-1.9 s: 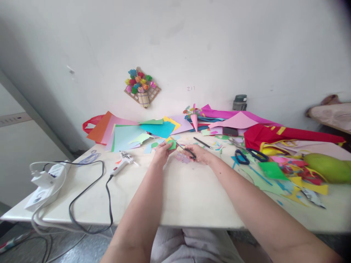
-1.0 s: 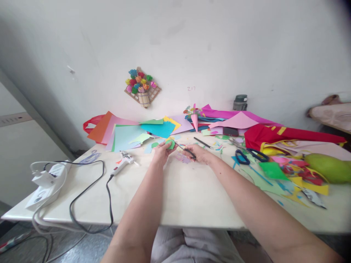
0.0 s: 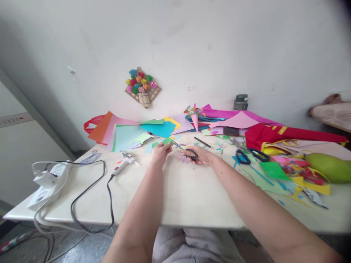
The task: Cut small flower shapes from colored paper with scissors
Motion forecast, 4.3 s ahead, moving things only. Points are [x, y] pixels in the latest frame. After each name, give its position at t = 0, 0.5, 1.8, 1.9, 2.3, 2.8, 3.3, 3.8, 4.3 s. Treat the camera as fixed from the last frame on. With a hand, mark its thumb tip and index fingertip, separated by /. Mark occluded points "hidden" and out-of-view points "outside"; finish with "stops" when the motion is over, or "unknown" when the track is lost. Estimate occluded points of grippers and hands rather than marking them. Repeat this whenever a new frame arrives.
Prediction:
black-handled scissors: [185, 151] [186, 149] [187, 149] [187, 149] [186, 148] [190, 144] [189, 145] [187, 148] [188, 149]
small green paper piece: [167, 142] [169, 143] [173, 146] [173, 146] [173, 146] [176, 147] [180, 147] [173, 142] [174, 143]
left hand: [173, 142]/[170, 143] [173, 143]/[172, 142] [176, 145]/[175, 144] [176, 145]/[175, 144] [177, 146]/[175, 147] [181, 150]/[179, 151] [183, 151]/[179, 152] [176, 143]/[175, 143] [177, 144]/[175, 144]
right hand: [181, 152]/[185, 156] [182, 150]/[186, 155] [180, 153]/[186, 154] [180, 152]/[185, 154] [182, 151]/[186, 153] [183, 150]/[186, 145] [183, 150]/[185, 144] [181, 148]/[185, 152] [181, 149]/[184, 154]

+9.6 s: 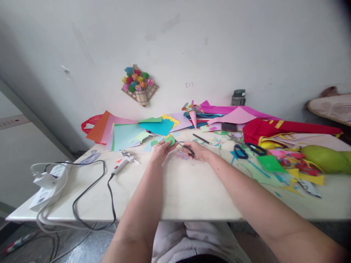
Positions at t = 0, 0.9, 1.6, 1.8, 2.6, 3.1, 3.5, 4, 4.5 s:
black-handled scissors: [185, 147] [184, 147] [185, 147] [185, 147] [184, 147] [184, 147] [183, 149] [186, 147] [191, 139]
left hand: [172, 141]/[172, 140] [172, 140]/[171, 141] [174, 142]/[174, 142] [174, 142]/[174, 142] [173, 141]/[173, 141] [173, 141]/[173, 141] [166, 139]/[166, 140] [166, 138]/[164, 141] [170, 140]/[169, 142]
right hand: [178, 150]/[184, 151] [178, 150]/[184, 152] [178, 150]/[184, 152] [178, 150]/[184, 152] [177, 151]/[183, 152] [178, 151]/[183, 152] [179, 150]/[183, 154] [181, 149]/[186, 153] [185, 144]/[188, 139]

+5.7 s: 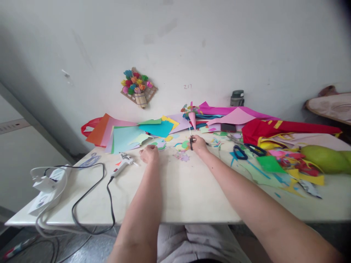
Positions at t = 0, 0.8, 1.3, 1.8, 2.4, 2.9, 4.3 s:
black-handled scissors: [191, 139] [190, 139] [189, 139] [189, 140] [190, 140] [190, 140] [183, 147]
right hand: [187, 142]/[187, 139] [188, 143]/[189, 140] [187, 144]/[189, 141] [188, 145]/[189, 141] [188, 145]/[189, 142] [188, 145]/[189, 142] [184, 150]/[182, 146]

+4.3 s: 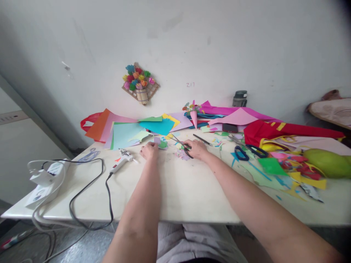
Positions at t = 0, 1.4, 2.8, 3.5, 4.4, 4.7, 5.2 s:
black-handled scissors: [184, 145] [190, 141] [194, 138] [190, 141] [193, 141] [194, 141] [188, 145]
small lilac paper piece: [157, 141] [165, 144] [163, 138] [157, 140] [154, 138] [157, 139] [166, 141]
left hand: [156, 144]/[156, 145] [172, 144]/[169, 146] [165, 136]/[163, 140] [160, 137]/[159, 142] [153, 136]/[153, 139] [158, 136]/[156, 140] [167, 138]/[164, 142]
right hand: [184, 149]/[183, 144] [182, 144]/[185, 140] [186, 136]/[191, 138] [184, 144]/[186, 144] [185, 141]/[188, 141] [186, 141]/[190, 140] [180, 147]/[184, 146]

